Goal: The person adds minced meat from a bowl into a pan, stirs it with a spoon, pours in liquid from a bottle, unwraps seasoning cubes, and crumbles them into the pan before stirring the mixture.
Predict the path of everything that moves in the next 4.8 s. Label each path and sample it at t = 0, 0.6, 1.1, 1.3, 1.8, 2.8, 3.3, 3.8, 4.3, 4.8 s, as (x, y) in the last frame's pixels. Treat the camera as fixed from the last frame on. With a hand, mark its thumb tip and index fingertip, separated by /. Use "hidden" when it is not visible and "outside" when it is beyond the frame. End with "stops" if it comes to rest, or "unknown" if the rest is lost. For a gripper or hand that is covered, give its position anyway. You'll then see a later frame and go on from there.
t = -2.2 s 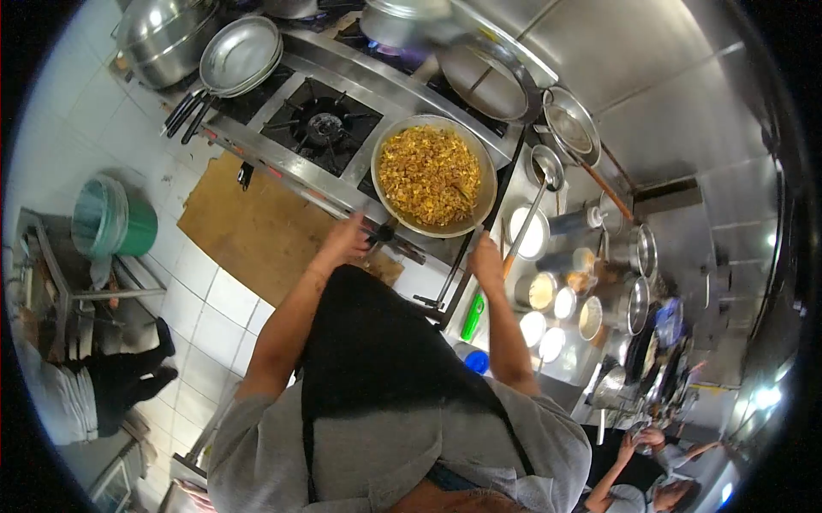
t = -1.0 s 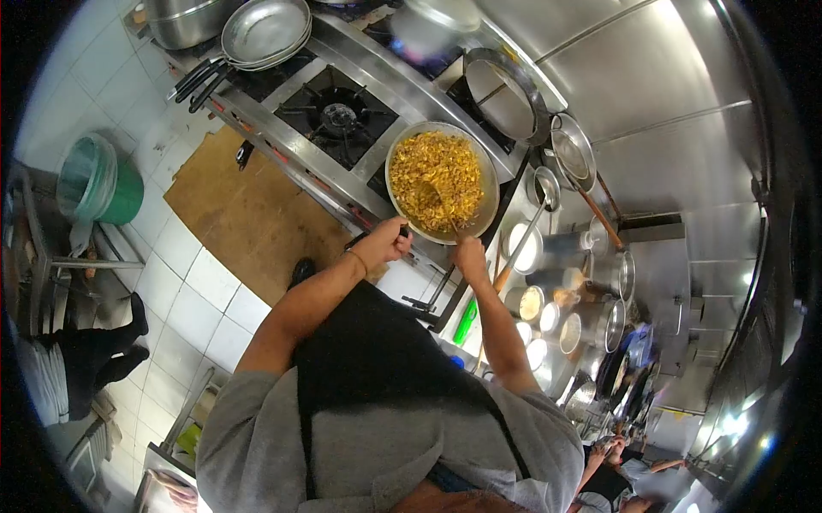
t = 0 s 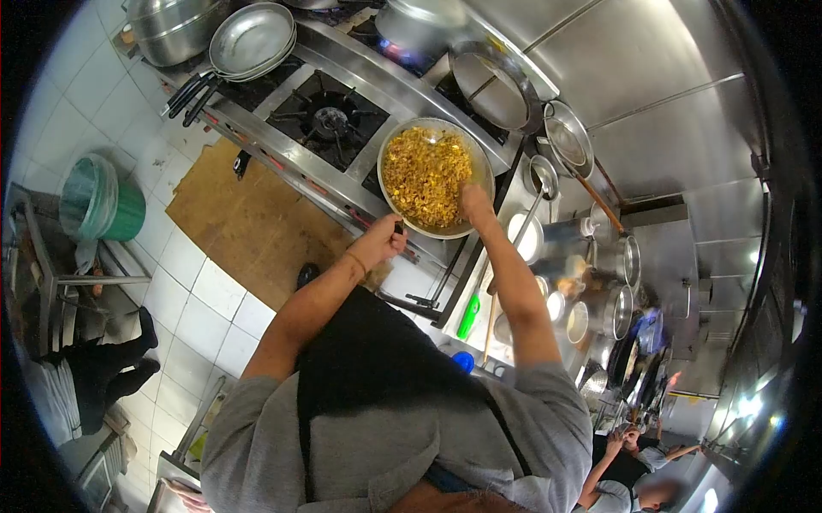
metal stirring spoon: (448, 156) (439, 225) (472, 198) (491, 181) (475, 194) (457, 216) (432, 189) (438, 197) (418, 193) (490, 222)
right hand: (467, 198)/(466, 193) (449, 232)/(446, 240) (481, 219)/(479, 218) (493, 207)/(493, 207) (484, 231)/(482, 220) (467, 242)/(465, 233) (450, 221)/(446, 207) (459, 236)/(454, 226) (441, 209)/(438, 207) (503, 251)/(502, 238)

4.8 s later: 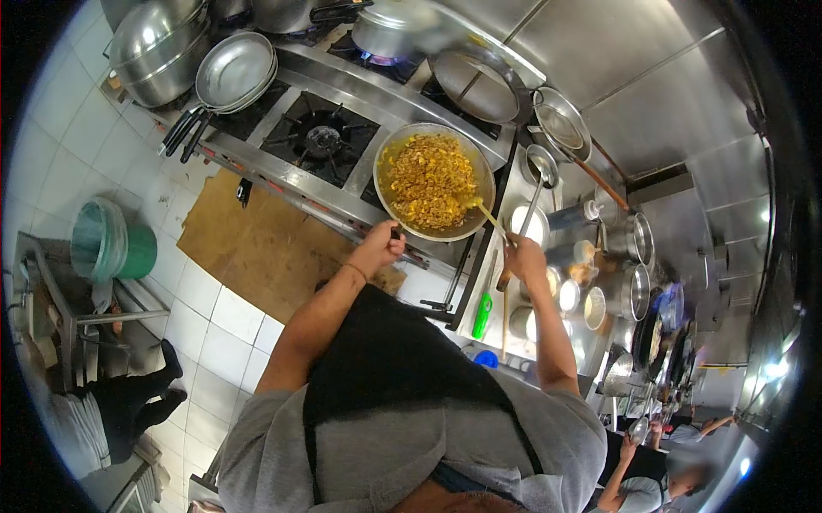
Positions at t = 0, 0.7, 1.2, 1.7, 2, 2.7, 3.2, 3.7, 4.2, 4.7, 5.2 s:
metal stirring spoon: (489, 218) (453, 213) (449, 224) (435, 239) (435, 239) (435, 239) hidden hidden hidden hidden hidden
clear plastic tub with brown contents: hidden hidden hidden outside outside outside outside outside (345, 510) stops
left hand: (396, 222)/(399, 229) (399, 221)/(402, 233) (381, 228)/(396, 243) (345, 437)/(350, 435) (400, 457)/(405, 457) (411, 489)/(413, 487) outside outside (361, 506)/(359, 502) (387, 507)/outside (387, 504)/(379, 510)
right hand: (506, 246)/(504, 233) (465, 209)/(463, 206) (454, 257)/(457, 234) (408, 296)/(405, 277) (368, 366)/(360, 352) (401, 409)/(394, 402) (384, 403)/(380, 398) (372, 406)/(368, 402) (352, 477)/(346, 479) (371, 479)/(369, 480) (382, 476)/(382, 477)

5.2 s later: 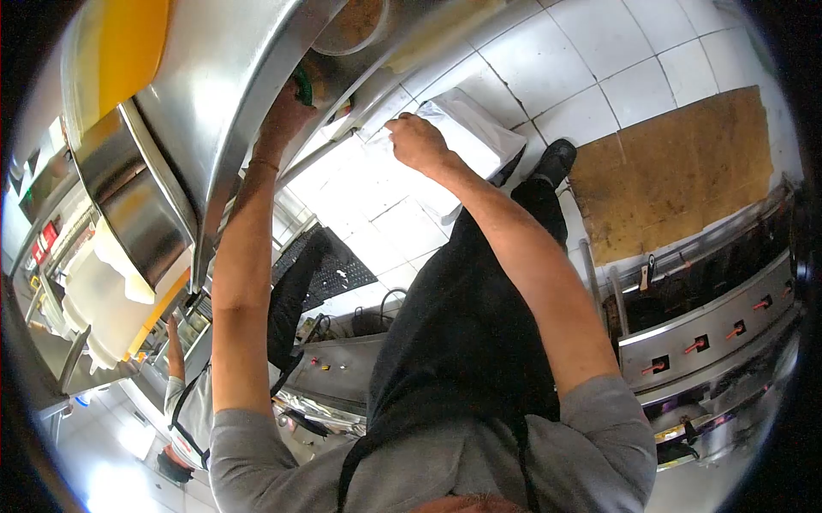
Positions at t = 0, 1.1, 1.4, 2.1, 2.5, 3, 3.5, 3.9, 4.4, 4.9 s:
green seasoning cube container: (301, 86) (288, 115) (296, 107) (291, 92) stops
seasoning cube: hidden hidden (330, 116) (521, 174) (555, 209) (568, 218) (571, 241) (588, 232) (607, 248) (611, 262)
yellow foil cube wrapper: hidden hidden hidden (521, 173) (557, 206) (570, 215) (572, 239) (589, 230) (610, 245) (612, 257)
left hand: (311, 110)/(297, 85) (290, 118)/(285, 104) (287, 111)/(286, 94) (461, 171)/(460, 146) (549, 211)/(554, 191) (573, 230)/(569, 216) (578, 253)/(572, 240) (582, 242)/(573, 236) (604, 255)/(592, 251) (615, 258)/(609, 252)
right hand: (399, 137)/(395, 133) (291, 99)/(283, 94) (338, 124)/(330, 115) (518, 192)/(523, 169) (561, 220)/(558, 202) (564, 227)/(568, 225) (575, 240)/(575, 231) (587, 242)/(592, 233) (609, 255)/(610, 250) (624, 266)/(621, 262)

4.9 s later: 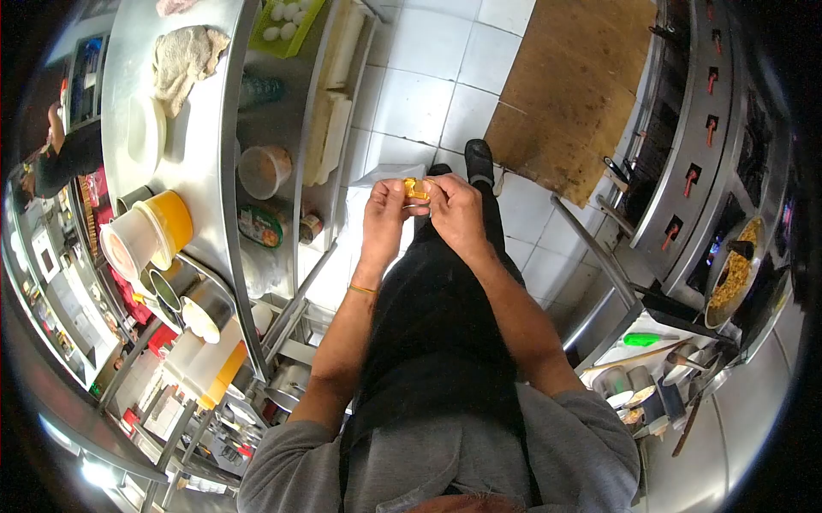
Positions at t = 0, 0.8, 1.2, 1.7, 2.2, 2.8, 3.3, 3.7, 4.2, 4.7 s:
seasoning cube: (415, 190) (404, 188) (412, 199) (426, 202) (442, 217) (449, 231) (456, 243) hidden hidden hidden
yellow foil cube wrapper: (412, 187) (403, 187) (411, 194) (425, 198) (381, 218) (412, 228) (446, 238) (539, 206) (593, 95) hidden
left hand: (406, 186)/(410, 186) (397, 200)/(397, 190) (411, 201)/(409, 204) (425, 209)/(423, 207) (377, 212)/(377, 210) (347, 231)/(352, 235) (450, 214)/(472, 226) (542, 204)/(542, 211) (600, 87)/(605, 100) unknown
right hand: (430, 184)/(431, 184) (409, 200)/(412, 191) (416, 210)/(418, 203) (433, 212)/(435, 202) (448, 220)/(443, 214) (445, 231)/(440, 220) (463, 255)/(462, 245) (562, 227)/(565, 228) (631, 197)/(636, 191) (728, 145)/(724, 149)

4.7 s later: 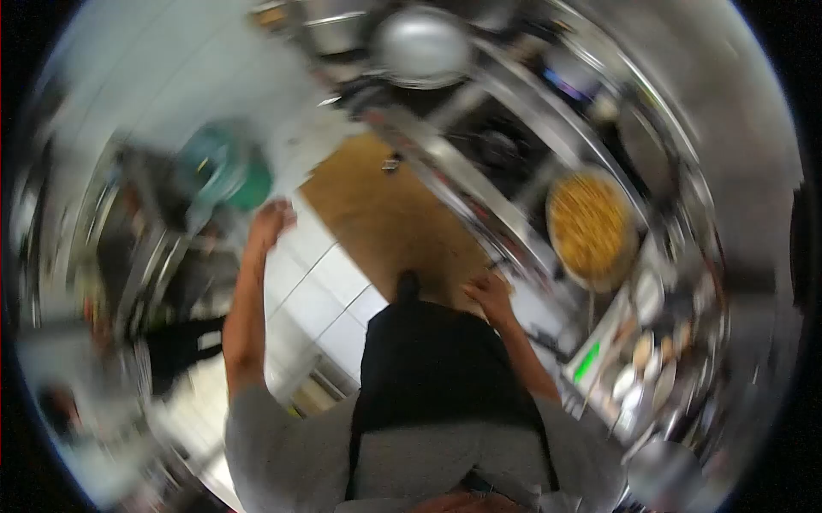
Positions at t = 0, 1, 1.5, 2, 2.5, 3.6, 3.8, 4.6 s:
left hand: (283, 205)/(287, 200) (595, 239)/(590, 237) (607, 233)/(602, 233) (627, 216)/(623, 219) (618, 203)/(619, 205) (612, 214)/(620, 207) (604, 224)/(622, 208) (435, 281)/(431, 276)
right hand: (466, 288)/(470, 283) (633, 228)/(634, 228) (642, 216)/(642, 211) (625, 232)/(625, 227) (639, 220)/(639, 220) (638, 243)/(636, 249) (606, 245)/(613, 241) (534, 352)/(518, 370)

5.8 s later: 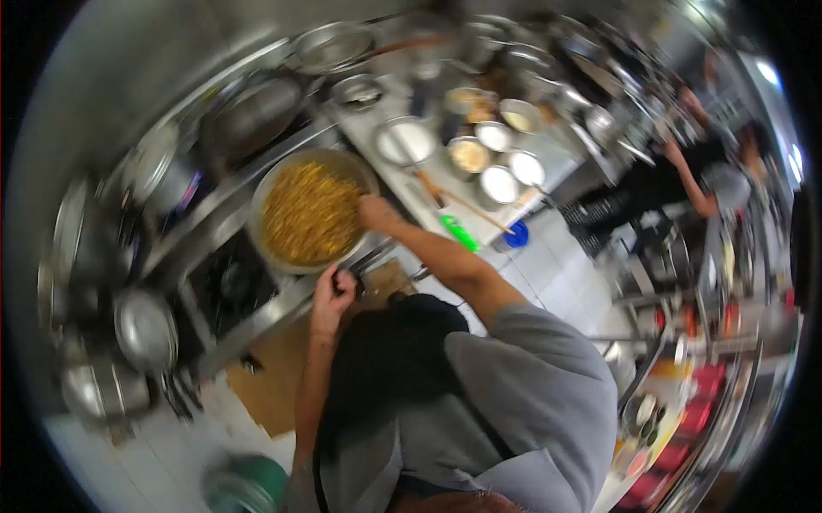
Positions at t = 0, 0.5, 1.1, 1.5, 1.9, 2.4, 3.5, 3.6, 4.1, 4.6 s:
metal stirring spoon: (356, 201) (340, 228) (338, 222) (336, 187) (329, 195) (330, 193) (357, 216) (351, 226) (367, 233) (359, 245)
left hand: (333, 262)/(337, 274) (335, 266)/(337, 274) (335, 269)/(336, 275) (331, 270)/(331, 277) (330, 270)/(331, 275) (332, 269)/(333, 277) (328, 267)/(327, 272) (328, 267)/(328, 272) (338, 269)/(338, 274) (340, 279)/(340, 288)
right hand: (364, 211)/(365, 210) (382, 236)/(380, 233) (375, 228)/(372, 224) (351, 179)/(355, 180) (358, 185)/(352, 182) (360, 198)/(356, 195) (374, 222)/(381, 227) (355, 225)/(363, 234) (393, 235)/(388, 227) (396, 250)/(385, 242)

